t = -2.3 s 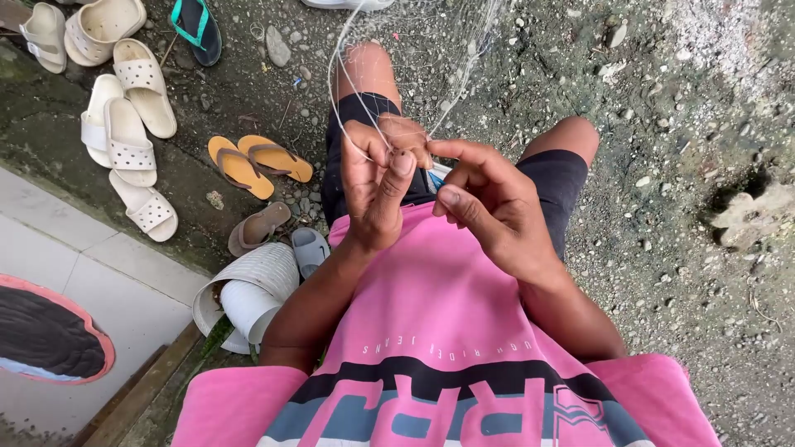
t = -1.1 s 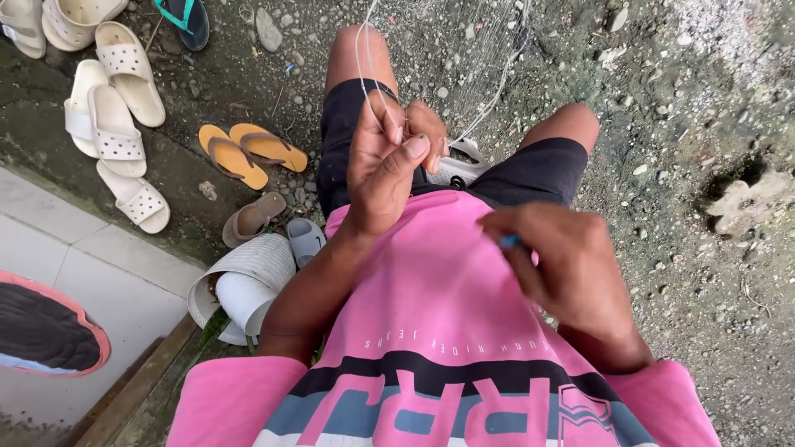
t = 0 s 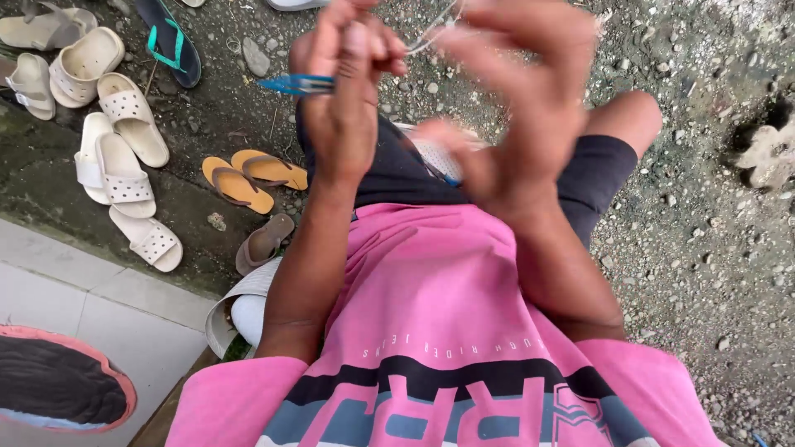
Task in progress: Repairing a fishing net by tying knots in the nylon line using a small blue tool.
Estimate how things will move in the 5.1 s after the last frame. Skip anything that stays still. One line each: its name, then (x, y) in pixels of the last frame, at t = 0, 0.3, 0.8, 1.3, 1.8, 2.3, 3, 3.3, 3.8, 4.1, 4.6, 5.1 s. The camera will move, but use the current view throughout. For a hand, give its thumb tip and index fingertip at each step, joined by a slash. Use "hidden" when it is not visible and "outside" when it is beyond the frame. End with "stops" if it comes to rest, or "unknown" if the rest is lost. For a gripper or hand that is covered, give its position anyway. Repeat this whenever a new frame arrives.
blue netting needle: (304, 84) (226, 86) (221, 111) (259, 100) (306, 118) (300, 123) (257, 85) (256, 114) (296, 49) (369, 44) (335, 97) (340, 115)
small blue-handled scissors: (445, 178) (453, 161) (458, 150) (447, 128) (418, 74) (404, 84) (447, 147) (493, 78) (479, 105) (515, 118) (543, 84) (494, 65)
white nylon fishing net line: (412, 47) (325, 26) (350, 30) (356, 66) (381, 93) (371, 109) (362, 58) (387, 88) (404, 75) (440, 88) (435, 106) (425, 69)
left hand: (358, 30)/(379, 40) (261, 27)/(274, 4) (265, 46)/(277, 6) (292, 58)/(314, 11) (340, 72)/(370, 31) (335, 83)/(364, 41) (306, 47)/outside (311, 63)/(330, 46) (339, 20)/(347, 12) (398, 21)/(418, 34) (407, 62)/(410, 37) (427, 68)/(428, 37)
right hand: (425, 143)/(446, 33) (415, 180)/(426, 135) (463, 94)/(455, 93) (421, 81)/(422, 67) (414, 74)/(424, 52) (406, 78)/(410, 62) (435, 104)/(432, 105) (422, 66)/(444, 50) (452, 51)/(463, 49) (496, 78)/(507, 75) (488, 69)/(503, 66) (452, 56)/(448, 36)

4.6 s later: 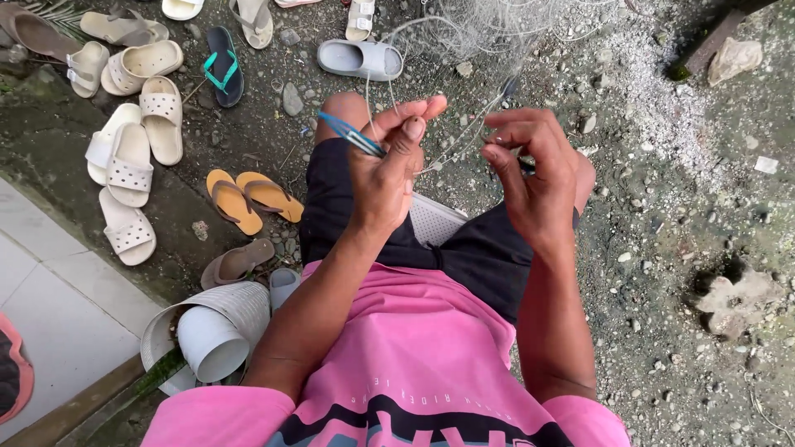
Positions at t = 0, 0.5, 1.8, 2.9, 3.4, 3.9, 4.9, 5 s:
blue netting needle: (354, 135) (355, 146) (320, 158) (306, 74) (322, 88) (349, 119) (306, 118) (302, 120)
small blue-handled scissors: (522, 161) (484, 130) (442, 161) (436, 244) (429, 245) (429, 245) (439, 231) (440, 230)
white nylon fishing net line: (435, 164) (433, 129) (399, 137) (393, 140) (399, 158) (415, 162) (395, 165) (396, 166)
left hand: (420, 124)/(427, 107) (434, 128)/(441, 107) (389, 135)/(396, 103) (349, 76)/(373, 78) (365, 95)/(382, 105) (400, 120)/(405, 121) (345, 117)/(359, 114) (345, 121)/(358, 114)
right hand: (482, 143)/(494, 144) (455, 121)/(455, 105) (408, 145)/(426, 117) (417, 221)/(421, 215) (449, 155)/(451, 154) (433, 150)/(434, 154) (425, 241)/(441, 204) (433, 226)/(436, 207)

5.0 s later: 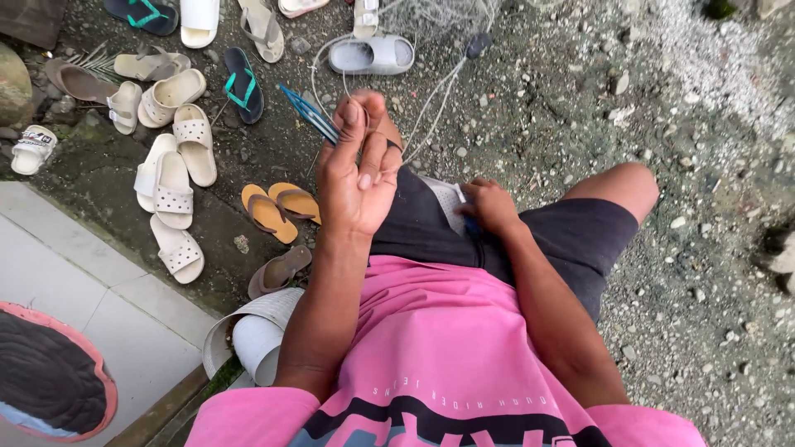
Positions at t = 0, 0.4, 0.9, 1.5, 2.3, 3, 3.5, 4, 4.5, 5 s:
blue netting needle: (312, 115) (320, 111) (351, 109) (310, 80) (343, 72) (400, 111) (471, 87) (550, 25) (492, 101) (456, 126)
small blue-handled scissors: (467, 214) (478, 143) (446, 103) (464, 212) (446, 235) stops
white nylon fishing net line: (410, 149) (415, 157) (421, 121) (397, 124) (406, 90) (375, 92) (419, 98) (398, 97) (394, 101) (406, 108)
left hand: (354, 110)/(366, 102) (373, 106)/(378, 99) (406, 102)/(415, 94) (352, 77)/(360, 74) (377, 92)/(387, 86) (395, 141)/(367, 63) (419, 120)/(431, 118) (390, 111)/(399, 108) (388, 108)/(393, 109) (401, 114)/(406, 117)
right hand: (460, 210)/(461, 190) (468, 151)/(469, 139) (442, 108)/(449, 99) (447, 187)/(448, 189) (344, 91)/(358, 10) (390, 114)/(380, 108) (648, 16)/outside (517, 20)/(501, 29) (432, 99)/(433, 94) (409, 119)/(406, 101)

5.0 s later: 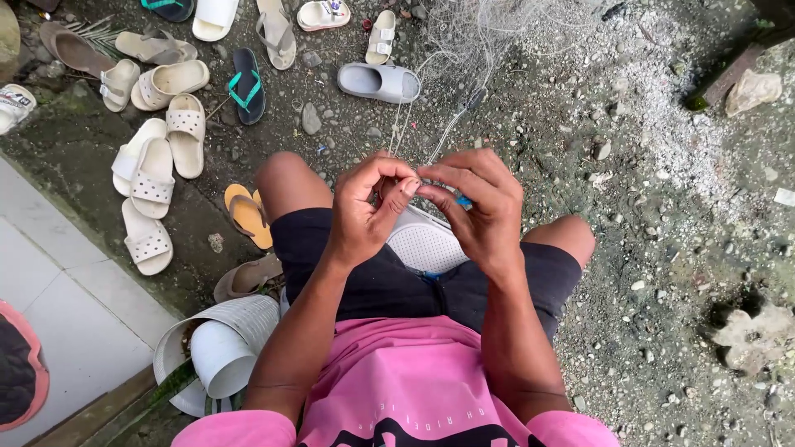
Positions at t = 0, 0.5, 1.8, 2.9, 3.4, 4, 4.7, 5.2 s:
blue netting needle: (463, 201) (511, 153) (632, 220) (584, 230) (595, 225) (553, 219) (525, 215) (481, 189)
white nylon fishing net line: (419, 174) (425, 205) (564, 169) (503, 207) (506, 211) (492, 185) (472, 177) (462, 183)
left hand: (412, 178)/(416, 180) (397, 169)/(390, 154) (445, 108)/(530, 151) (463, 165)/(467, 159) (471, 186)/(470, 168) (475, 192)/(467, 174) (460, 178)/(448, 161) (451, 190)/(438, 171)
right hand: (420, 186)/(421, 170) (483, 140)/(481, 144) (606, 181)/(603, 177) (549, 204)/(547, 202) (563, 196)/(561, 194) (501, 188)/(506, 182) (475, 188)/(485, 171) (476, 185)/(474, 174)

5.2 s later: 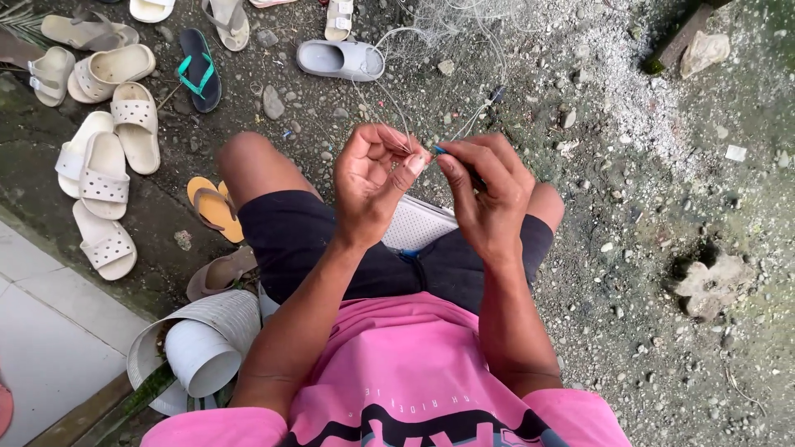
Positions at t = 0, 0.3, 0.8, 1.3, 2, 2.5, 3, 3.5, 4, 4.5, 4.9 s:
blue netting needle: (447, 155) (447, 156) (413, 237) (425, 200) (439, 177) (594, 196) (458, 251) (479, 205) (488, 201) (463, 182) (439, 164)
left hand: (418, 160)/(403, 141) (428, 165)/(412, 149) (411, 152)/(394, 139) (417, 152)/(395, 138) (425, 153)/(406, 145) (416, 160)/(395, 150) (413, 178)/(401, 167) (407, 139)/(381, 126) (412, 142)/(386, 97) (423, 166)/(390, 106) (413, 167)/(390, 128)
right hand: (442, 151)/(440, 141) (449, 158)/(468, 131) (415, 248)/(419, 245) (412, 202)/(448, 152) (425, 174)/(448, 134) (604, 212)/(607, 186) (443, 239)/(433, 225) (447, 191)/(438, 176) (449, 195)/(444, 182) (508, 218)/(465, 176) (429, 154)/(430, 147)

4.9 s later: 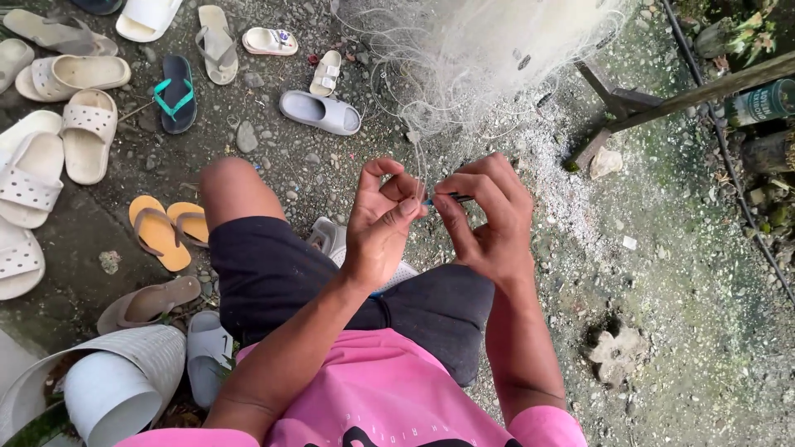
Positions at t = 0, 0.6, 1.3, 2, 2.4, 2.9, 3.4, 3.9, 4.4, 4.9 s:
blue netting needle: (442, 200) (432, 162) (453, 210) (462, 226) (434, 260) (440, 233) (438, 207) (474, 249) (461, 230) (447, 209)
white nylon fishing net line: (420, 192) (415, 149) (422, 183) (408, 192) (415, 199) (413, 201) (425, 200) (454, 212) (443, 218) (432, 191)
left hand: (413, 202)/(395, 169) (408, 169)/(380, 146) (412, 175)/(381, 136) (385, 179)/(389, 183) (397, 181)/(396, 191) (389, 194)/(388, 190) (412, 199)/(397, 190) (437, 182)/(441, 190) (431, 192)/(438, 188) (425, 189)/(431, 186)
right hand: (436, 190)/(437, 186) (411, 187)/(400, 177) (427, 201)/(424, 194) (437, 217)/(433, 214) (411, 251)/(402, 236) (449, 238)/(422, 229) (441, 210)/(444, 207) (451, 242)/(448, 224) (484, 209)/(483, 202) (450, 215)/(438, 182)

